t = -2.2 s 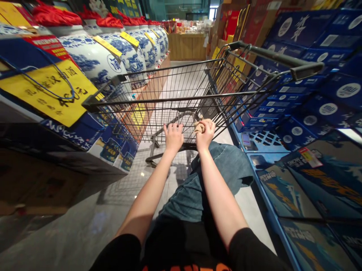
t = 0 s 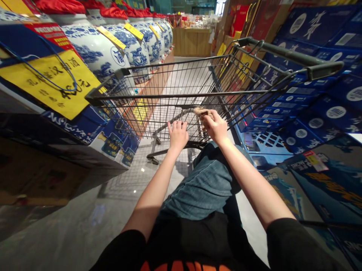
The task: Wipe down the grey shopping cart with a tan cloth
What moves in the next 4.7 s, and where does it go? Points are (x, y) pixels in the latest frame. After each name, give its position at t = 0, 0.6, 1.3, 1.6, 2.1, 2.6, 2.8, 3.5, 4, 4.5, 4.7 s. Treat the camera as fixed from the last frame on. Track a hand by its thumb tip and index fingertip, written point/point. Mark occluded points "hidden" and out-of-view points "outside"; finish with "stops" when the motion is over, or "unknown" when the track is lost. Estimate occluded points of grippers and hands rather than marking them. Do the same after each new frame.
tan cloth: (201, 112) (193, 122) (209, 108) (214, 103) (204, 114) (199, 120) (204, 114) (202, 116) (209, 110) (211, 110) (200, 119)
right hand: (203, 122)/(200, 121) (200, 129)/(197, 129) (210, 117)/(206, 113) (210, 114)/(210, 104) (208, 125)/(204, 123) (207, 129)/(202, 128) (208, 125)/(204, 124) (208, 126)/(204, 125) (210, 123)/(206, 121) (211, 121)/(206, 120) (207, 129)/(202, 129)

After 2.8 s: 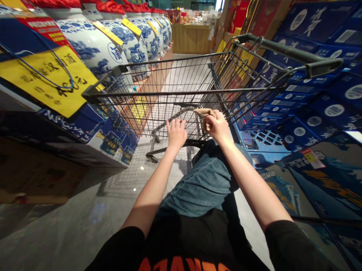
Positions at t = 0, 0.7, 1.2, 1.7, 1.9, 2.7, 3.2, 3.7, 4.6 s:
tan cloth: (203, 112) (201, 115) (208, 108) (209, 108) (199, 118) (210, 107) (210, 108) (199, 103) (191, 118)
right hand: (207, 123)/(203, 122) (206, 124)/(202, 124) (208, 121)/(205, 119) (210, 119)/(205, 118) (205, 127)/(201, 127) (210, 118)/(206, 116) (209, 119)/(206, 115) (204, 113)/(198, 110) (201, 122)/(193, 121)

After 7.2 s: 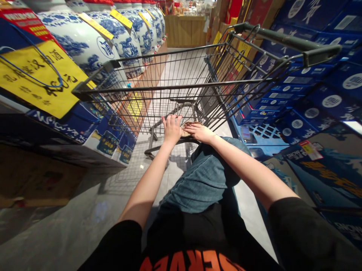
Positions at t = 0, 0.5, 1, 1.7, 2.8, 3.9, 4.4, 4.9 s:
tan cloth: (186, 131) (186, 132) (186, 132) (183, 120) (187, 111) (195, 123) (193, 110) (192, 115)
left hand: (177, 127)/(181, 117) (169, 121)/(173, 113) (175, 124)/(181, 112) (174, 122)/(180, 115) (178, 123)/(182, 116) (178, 124)/(182, 116) (177, 125)/(182, 116) (179, 127)/(182, 116)

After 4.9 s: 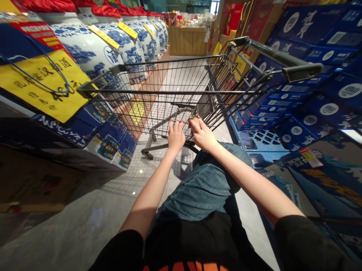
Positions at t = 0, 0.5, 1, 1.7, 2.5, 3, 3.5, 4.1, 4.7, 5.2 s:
tan cloth: (193, 120) (201, 110) (195, 115) (191, 115) (196, 104) (201, 102) (204, 106) (210, 107) (207, 114) (203, 130)
right hand: (193, 137)/(189, 131) (202, 124)/(197, 109) (193, 130)/(186, 119) (192, 130)/(185, 120) (196, 117)/(189, 104) (203, 116)/(197, 103) (209, 114)/(203, 105) (213, 116)/(207, 108) (212, 118)/(207, 114) (208, 127)/(202, 124)

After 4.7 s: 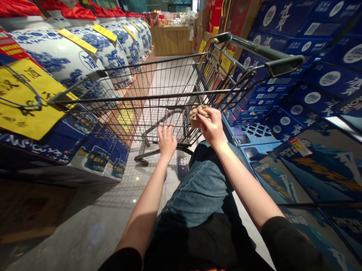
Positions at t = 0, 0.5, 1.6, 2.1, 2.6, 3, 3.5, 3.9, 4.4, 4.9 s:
tan cloth: (196, 115) (194, 132) (200, 113) (208, 103) (210, 107) (197, 113) (195, 118) (195, 119) (196, 117) (199, 122)
right hand: (202, 119)/(196, 116) (199, 129)/(192, 126) (210, 119)/(204, 106) (215, 109)/(212, 98) (212, 111)/(208, 106) (204, 115)/(197, 112) (201, 120)/(194, 116) (203, 120)/(196, 115) (205, 121)/(198, 115) (207, 123)/(202, 119)

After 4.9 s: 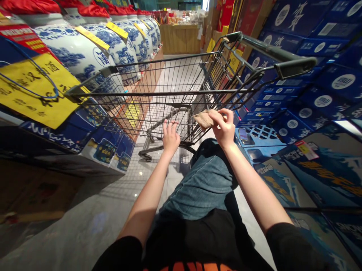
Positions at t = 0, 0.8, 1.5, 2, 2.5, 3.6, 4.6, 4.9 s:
tan cloth: (204, 119) (196, 124) (189, 134) (186, 136) (187, 137) (184, 138) (185, 137) (182, 139)
right hand: (212, 120)/(207, 116) (203, 129)/(200, 119) (194, 136)/(189, 131) (191, 135)/(190, 133) (191, 137)/(190, 136) (189, 138)/(188, 137) stops

